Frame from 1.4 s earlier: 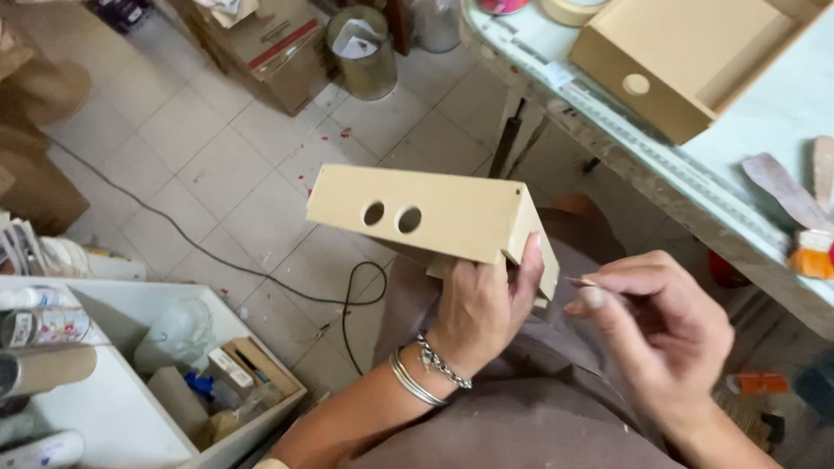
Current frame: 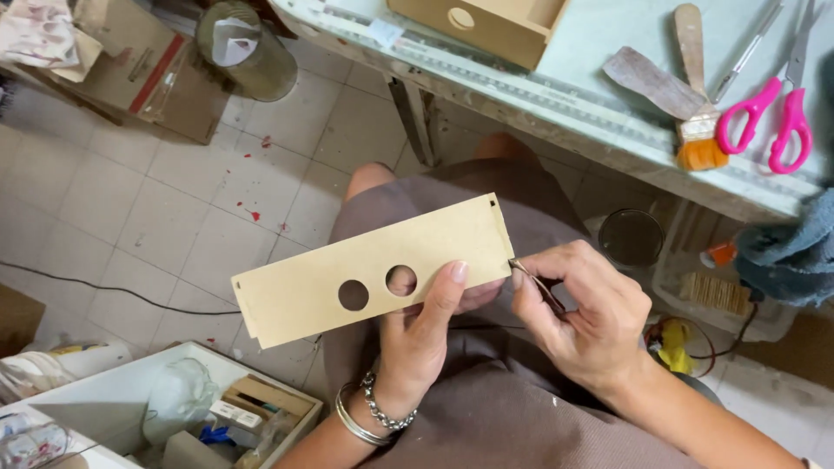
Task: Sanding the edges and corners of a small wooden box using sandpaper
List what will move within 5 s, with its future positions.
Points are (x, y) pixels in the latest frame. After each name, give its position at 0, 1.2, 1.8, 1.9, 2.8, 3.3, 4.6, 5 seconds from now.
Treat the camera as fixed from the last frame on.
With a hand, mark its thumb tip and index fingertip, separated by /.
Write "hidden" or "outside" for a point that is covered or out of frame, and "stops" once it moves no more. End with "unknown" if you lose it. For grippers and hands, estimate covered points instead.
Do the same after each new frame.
small wooden box with two round holes: (378, 268) (428, 283) (421, 285) (422, 285) (424, 289) (423, 290) stops
small folded piece of sandpaper: (532, 279) (572, 286) (569, 285) (567, 287) (566, 299) stops
left hand: (459, 268)/(485, 266) (522, 290)/(510, 276) (519, 291)/(504, 272) (519, 289)/(521, 284) (518, 300)/(505, 282) (523, 302)/(529, 299) (516, 300)/(508, 286) (515, 307)/(500, 291)
right hand: (516, 272)/(522, 273) (578, 294)/(573, 298) (570, 296)/(568, 295) (569, 295)/(568, 292) (568, 304)/(570, 303) (569, 305)/(568, 305) stops

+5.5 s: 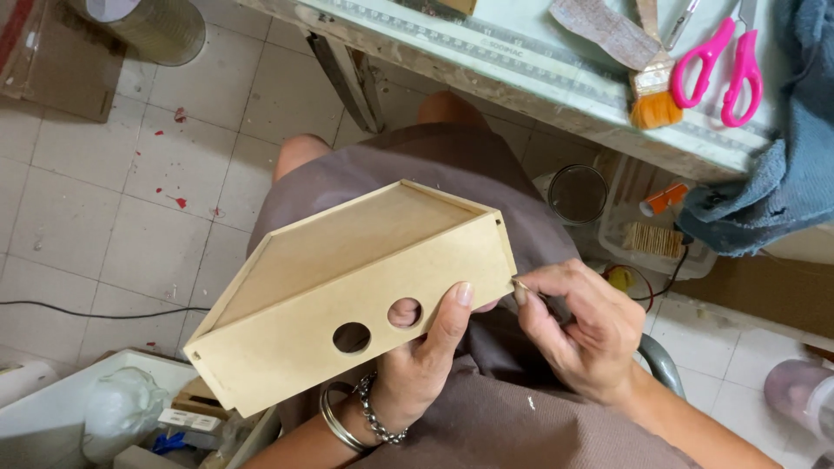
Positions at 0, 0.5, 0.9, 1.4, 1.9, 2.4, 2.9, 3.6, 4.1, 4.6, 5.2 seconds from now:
small wooden box with two round holes: (356, 293) (356, 295) (307, 273) (279, 272) (292, 302) (293, 304) (298, 300) (316, 305) stops
small folded piece of sandpaper: (519, 284) (519, 283) (542, 276) (477, 291) (480, 300) (485, 308) (465, 319) (472, 343) (473, 342) (476, 352) (478, 332)
left hand: (466, 294)/(454, 274) (470, 299)/(463, 289) (410, 289)/(399, 246) (372, 287)/(367, 271) (396, 324)/(414, 344) (398, 329)/(419, 353) (404, 330)/(420, 345) (423, 346)/(414, 364) (420, 350)/(428, 365) (422, 349)/(430, 380) (420, 350)/(438, 367)
right hand: (522, 291)/(519, 289) (519, 289)/(520, 286) (546, 285)/(543, 287) (485, 299)/(478, 301) (487, 305)/(484, 308) (486, 314)/(490, 314) (485, 326)/(475, 311) (501, 357)/(479, 349) (495, 354)/(480, 348) (486, 362)/(475, 366) (487, 341)/(480, 342)

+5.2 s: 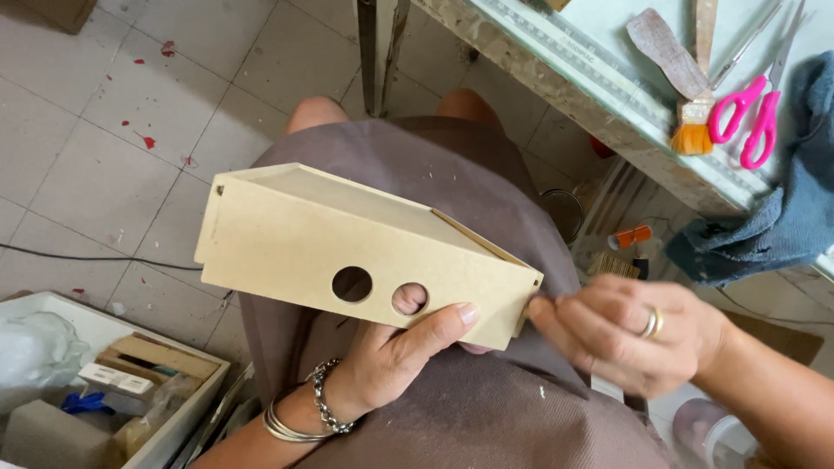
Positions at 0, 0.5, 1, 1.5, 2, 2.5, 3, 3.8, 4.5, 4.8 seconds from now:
small folded piece of sandpaper: (533, 301) (531, 311) (531, 308) (538, 294) (537, 296) (533, 305) (541, 283) (544, 273) (542, 273) (538, 290)
left hand: (471, 311)/(479, 332) (470, 313)/(460, 327) (473, 311)/(471, 328) (470, 307)/(471, 318) (467, 309)/(442, 327) (461, 309)/(423, 324) (471, 312)/(467, 339) (471, 309)/(476, 344) (463, 310)/(431, 318) (464, 309)/(427, 326)
right hand: (541, 311)/(535, 311) (546, 323)/(533, 321) (552, 317)/(535, 319) (545, 305)/(544, 307) (550, 311)/(540, 313) (546, 313)/(537, 314) (562, 298)/(549, 290) (565, 291)/(548, 284) (549, 298)/(547, 296) (548, 302)/(545, 298)

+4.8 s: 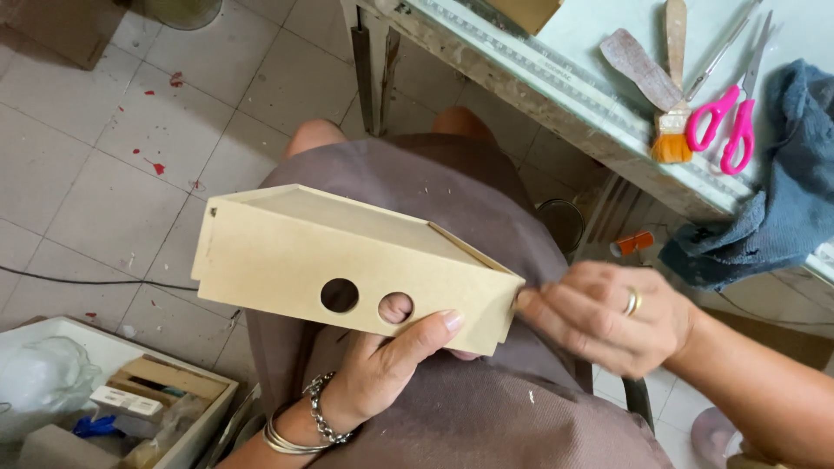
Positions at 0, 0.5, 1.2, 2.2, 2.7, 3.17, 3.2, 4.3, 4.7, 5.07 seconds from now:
small wooden box with two round holes: (357, 267) (350, 264) (353, 257) (361, 262) (395, 265) (405, 282) (410, 280) (298, 234) (301, 204) (309, 197)
small folded piece of sandpaper: (520, 297) (534, 278) (524, 289) (527, 262) (595, 280) (531, 231) (533, 230) (526, 276) (475, 243) (490, 237)
left hand: (451, 318)/(416, 336) (451, 310)/(430, 332) (454, 298)/(463, 304) (468, 288)/(482, 273) (480, 299)/(494, 289) (397, 322)/(416, 321) (386, 316)/(404, 317) (461, 272)/(441, 291) (461, 257)/(437, 238) (449, 272)/(430, 217)
right hand: (531, 308)/(526, 304) (539, 285)/(548, 274) (522, 292)/(532, 288) (533, 278)/(530, 260) (625, 291)/(619, 279) (547, 234)/(546, 230) (551, 232)/(550, 227) (519, 285)/(524, 276) (483, 248)/(483, 234) (489, 242)/(483, 228)

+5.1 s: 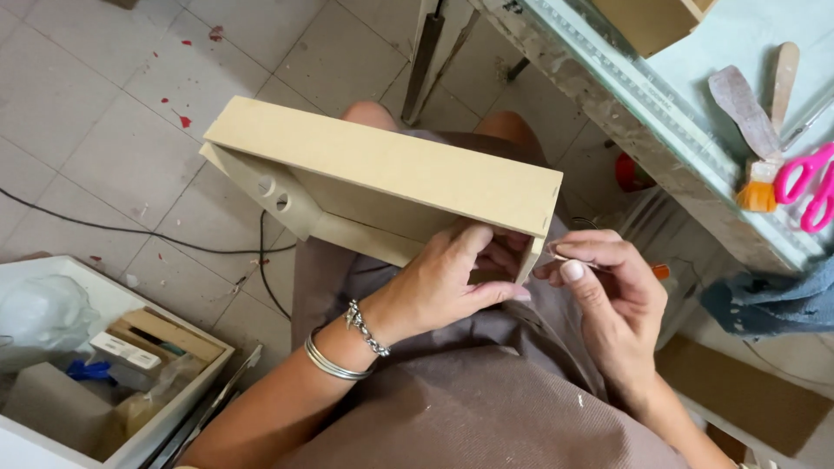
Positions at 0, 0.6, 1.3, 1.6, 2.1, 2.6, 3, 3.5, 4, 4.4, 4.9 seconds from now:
small wooden box with two round holes: (387, 186) (395, 185) (383, 186) (379, 189) (379, 255) (409, 251) (442, 237) (451, 235) stops
small folded piece of sandpaper: (571, 259) (570, 255) (538, 266) (560, 265) (587, 275) (577, 280) (583, 278) stops
left hand: (520, 287)/(507, 227) (516, 257)/(500, 240) (503, 187)/(523, 219) (503, 206)/(528, 215) (515, 261)/(546, 265) (552, 272)/(551, 253) (566, 259)/(566, 240) (568, 257)/(571, 243) (570, 256)/(573, 242) (575, 257)/(575, 240) (571, 263)/(574, 245)
right hand: (569, 264)/(563, 249) (565, 263)/(575, 245) (529, 272)/(536, 273) (567, 269)/(574, 272) (587, 280)/(590, 289) (581, 283)/(580, 289) (587, 281)/(580, 293) (590, 275)/(586, 282) (587, 274)/(580, 286) (587, 281)/(577, 295) (586, 277)/(582, 298)

